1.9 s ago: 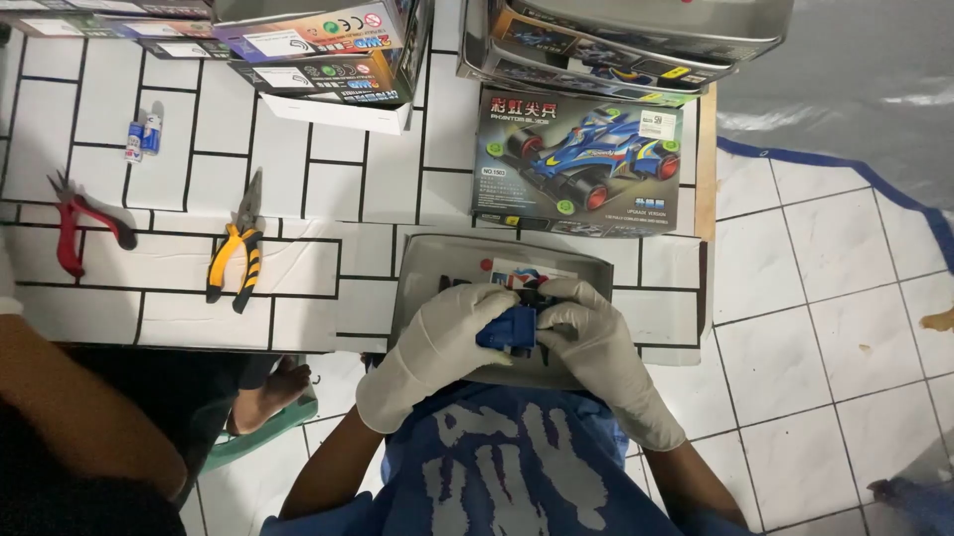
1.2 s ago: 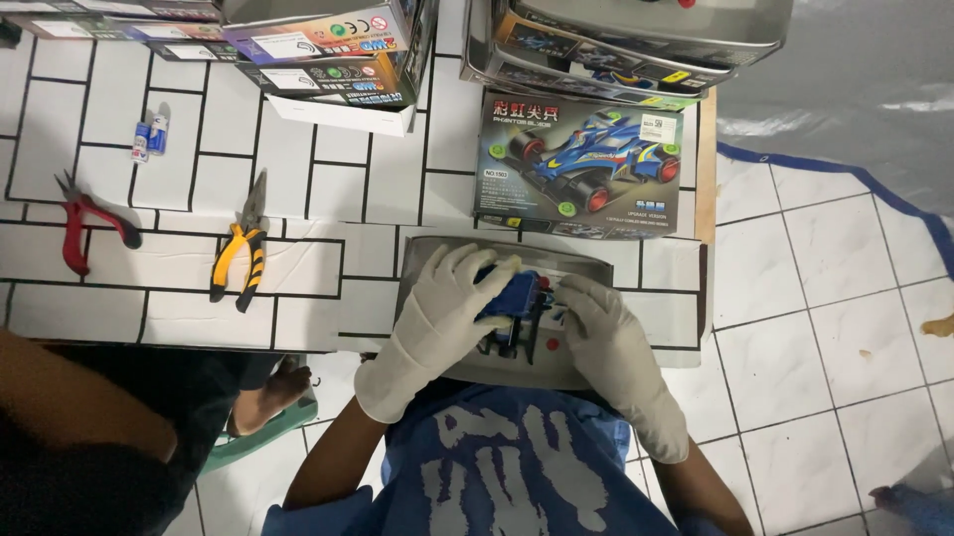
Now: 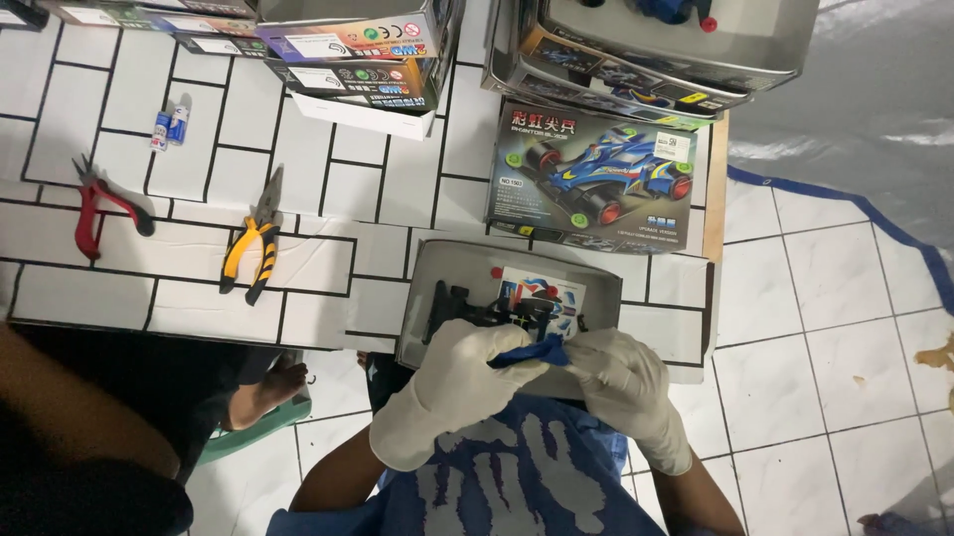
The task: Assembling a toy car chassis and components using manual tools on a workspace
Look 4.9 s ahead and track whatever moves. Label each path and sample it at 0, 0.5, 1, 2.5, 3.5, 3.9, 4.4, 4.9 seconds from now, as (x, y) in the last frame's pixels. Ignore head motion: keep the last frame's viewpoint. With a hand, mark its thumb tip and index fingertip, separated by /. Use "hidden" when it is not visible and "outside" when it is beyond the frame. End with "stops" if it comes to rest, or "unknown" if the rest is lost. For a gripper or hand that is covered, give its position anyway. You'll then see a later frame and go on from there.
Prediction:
blue toy car body shell: (531, 353) (548, 344) (552, 353) (572, 321) (551, 312) (541, 308) stops
black toy car chassis: (484, 311) (484, 311) (484, 311) (497, 331) (513, 299) (486, 332) (502, 345) (498, 353)
black toy wheel: hidden hidden hidden hidden (480, 293) (458, 310) hidden hidden
black wheel with metal axle: hidden hidden hidden hidden (529, 254) (511, 287) hidden hidden
left hand: (548, 342)/(528, 352) (518, 330)/(525, 337) (540, 364)/(525, 367) (476, 365)/(499, 300) (493, 342)/(435, 257) (474, 319)/(474, 308) (493, 342)/(482, 351) (501, 347)/(477, 360)
right hand: (574, 354)/(570, 339) (532, 377)/(557, 306) (538, 383)/(543, 324) (581, 315)/(612, 263) (535, 328)/(538, 319) (555, 344)/(553, 330) (505, 358)/(502, 351) (504, 366)/(506, 365)

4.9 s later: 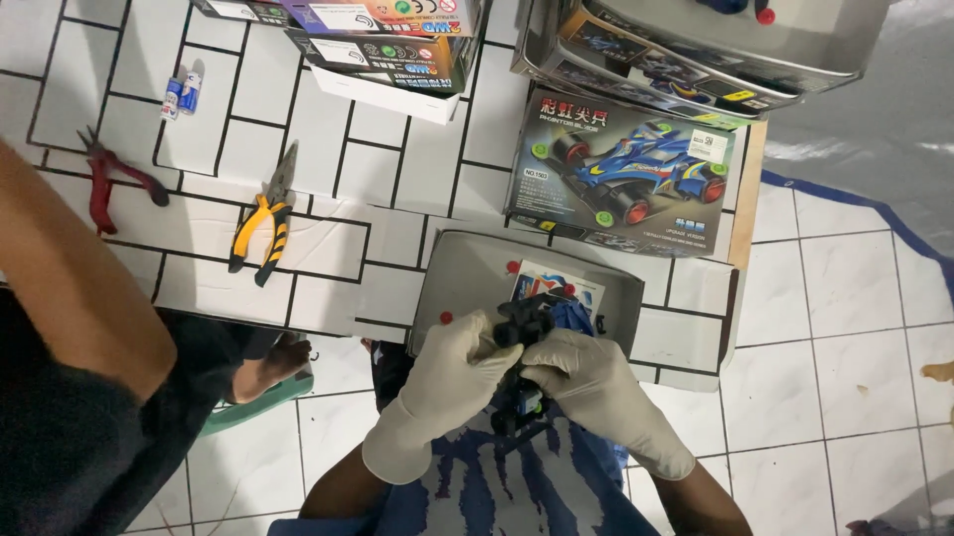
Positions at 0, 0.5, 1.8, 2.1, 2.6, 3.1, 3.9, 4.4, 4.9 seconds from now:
black toy car chassis: (525, 362) (524, 352) (514, 333) (513, 321) (516, 315) (511, 309) (509, 338) (513, 349) (513, 349)
black toy wheel: hidden hidden (475, 317) (481, 334) (483, 310) (486, 285) hidden hidden hidden
black wheel with metal axle: hidden hidden (532, 290) (541, 293) (540, 280) (540, 267) hidden hidden hidden
left hand: (520, 348)/(494, 360) (530, 349)/(533, 296) (507, 325)/(523, 309) (512, 342)/(510, 342) (511, 334)/(490, 367) (496, 299)/(498, 273) (501, 328)/(505, 304) (492, 360)/(490, 350) (498, 330)/(488, 316)
right hand: (521, 367)/(524, 367) (525, 365)/(524, 366) (542, 350)/(553, 338) (528, 341)/(539, 333) (532, 332)/(547, 324) (511, 341)/(525, 335) (542, 320)/(545, 306) (526, 324)/(525, 304) (517, 321)/(519, 307)

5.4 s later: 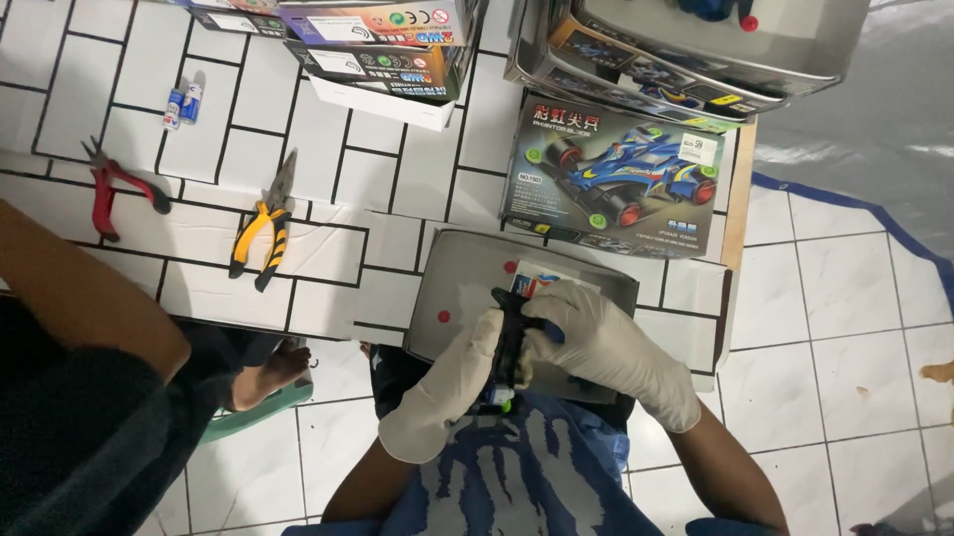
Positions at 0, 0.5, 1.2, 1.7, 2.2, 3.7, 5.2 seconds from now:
black toy car chassis: (508, 347) (470, 330) (509, 339) (492, 334) (499, 330) (484, 317) (383, 269)
black wheel with metal axle: hidden hidden hidden (527, 289) (525, 297) (574, 315) (593, 279)
black wheel with metal axle: hidden (494, 371) (504, 371) (512, 371) hidden (514, 360) (402, 300)
left hand: (480, 323)/(472, 314) (460, 312)/(452, 308) (497, 327)/(484, 334) (486, 314)/(468, 332) (483, 308)/(471, 337) (475, 273)/(452, 275) (381, 212)/(360, 212)
right hand: (519, 332)/(522, 313) (536, 328)/(535, 305) (516, 319)/(514, 317) (542, 328)/(539, 325) (522, 325)/(517, 324) (568, 317)/(572, 300) (579, 268)/(582, 267)

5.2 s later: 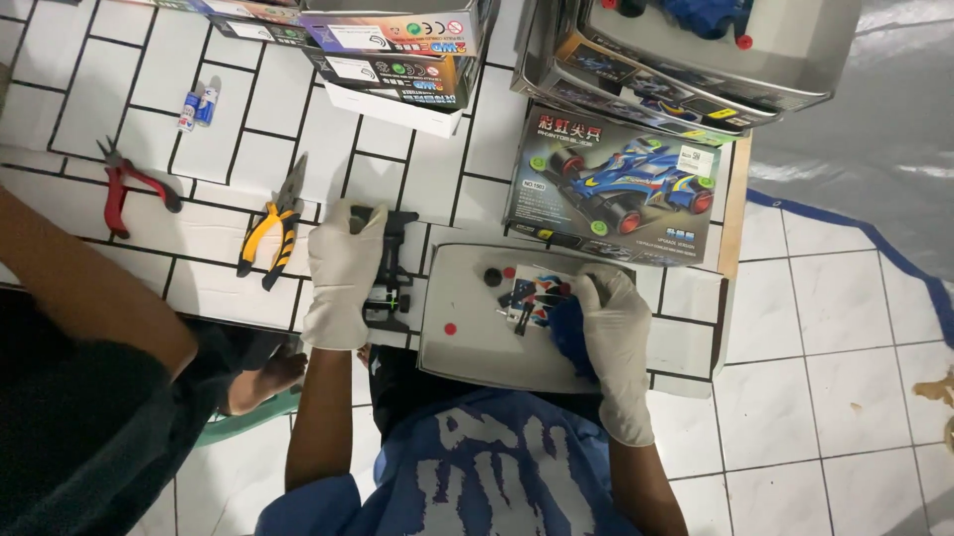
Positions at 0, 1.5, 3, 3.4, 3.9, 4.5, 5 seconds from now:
black toy wheel: (493, 277) (493, 277) (493, 277) (493, 277) (493, 280) (457, 251) (457, 251)
black wheel with metal axle: (592, 284) (551, 406) hidden hidden hidden (546, 329) (545, 334)
left hand: (386, 215)/(366, 215) (536, 408)/(511, 408) (554, 341)/(567, 330) (539, 340)/(552, 328) (472, 292)/(489, 261) (545, 339)/(547, 314) (554, 349)/(551, 330)
right hand: (578, 273)/(581, 273) (541, 412)/(546, 406) (552, 345)/(558, 339) (546, 343)/(552, 336) (570, 359)/(549, 345) (538, 337)/(545, 317) (545, 346)/(554, 338)

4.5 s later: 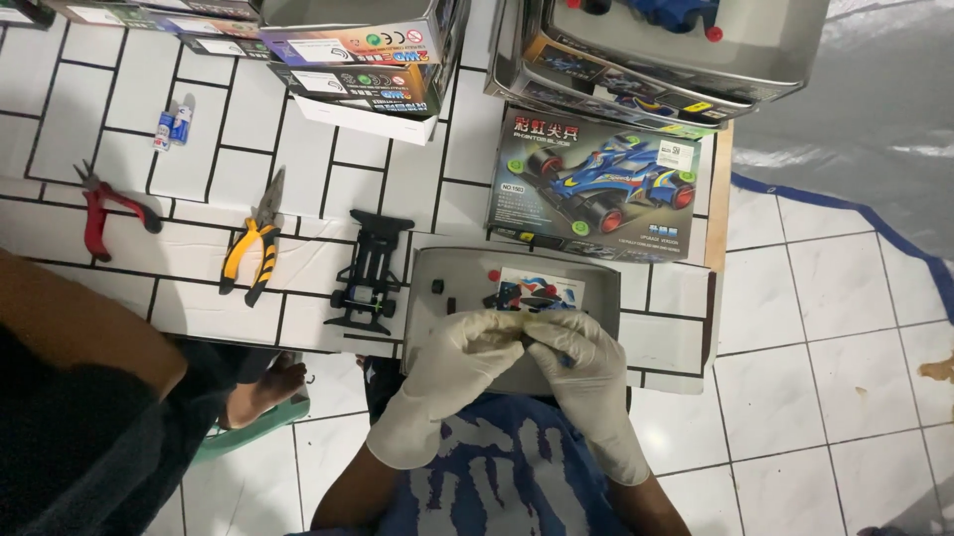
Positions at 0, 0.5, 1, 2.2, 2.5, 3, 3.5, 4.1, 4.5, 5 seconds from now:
black toy car chassis: (370, 272) (370, 272) (370, 272) (368, 258) (363, 261) (341, 244) (518, 290) (501, 314) (494, 332) (421, 313)
black wheel with metal axle: (526, 331) (524, 335) (522, 339) (476, 299) stops
black wheel with metal axle: (388, 308) (388, 308) (388, 308) (383, 305) (382, 305) (392, 277) hidden hidden hidden hidden
left hand: (524, 341)/(525, 315) (535, 350)/(531, 331) (527, 351)/(523, 329) (393, 275)/(361, 245) (381, 268)/(344, 257) (358, 247)/(356, 235) (470, 346)/(460, 280) (512, 351)/(491, 375) (508, 358)/(505, 374) (441, 339)/(440, 349)
right hand: (518, 339)/(523, 319) (525, 347)/(532, 339) (526, 342)/(534, 343) (550, 361)/(545, 336) (550, 339)/(555, 317) (542, 331)/(539, 309) (540, 331)/(540, 314) (513, 369)/(519, 356) (522, 389)/(528, 369) (589, 361)/(586, 342)

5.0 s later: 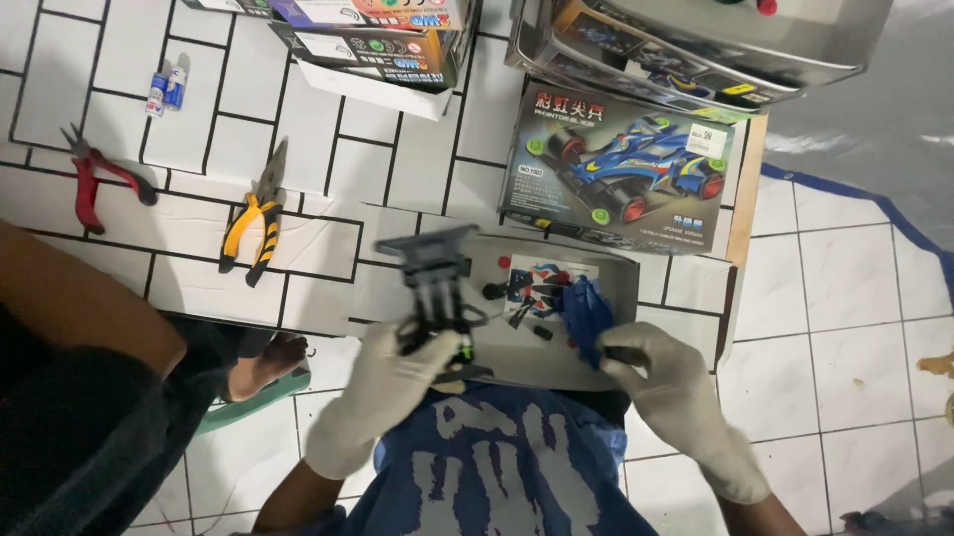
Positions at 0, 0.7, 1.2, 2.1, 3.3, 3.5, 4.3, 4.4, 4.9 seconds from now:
black toy car chassis: (437, 304) (456, 281) (521, 302) (444, 313) (477, 340) (456, 285) (346, 255) stops
black wheel with metal axle: hidden hidden hidden (607, 322) (584, 321) (589, 316) (548, 409) (549, 422) hidden
left hand: (456, 331)/(455, 341) (487, 340)/(470, 292) (512, 391)/(505, 373) (468, 294)/(474, 281) (465, 283)/(546, 312) (490, 305)/(471, 284) (530, 423)/(503, 414) (531, 440)/(508, 447) (533, 481)/(488, 485)
right hand: (606, 357)/(604, 337) (550, 334)/(539, 305) (568, 311)/(563, 324) (585, 336)/(584, 323) (597, 315)/(586, 307) (586, 323)/(585, 301) (538, 412)/(538, 394) (544, 423)/(544, 402) (538, 517)/(535, 480)

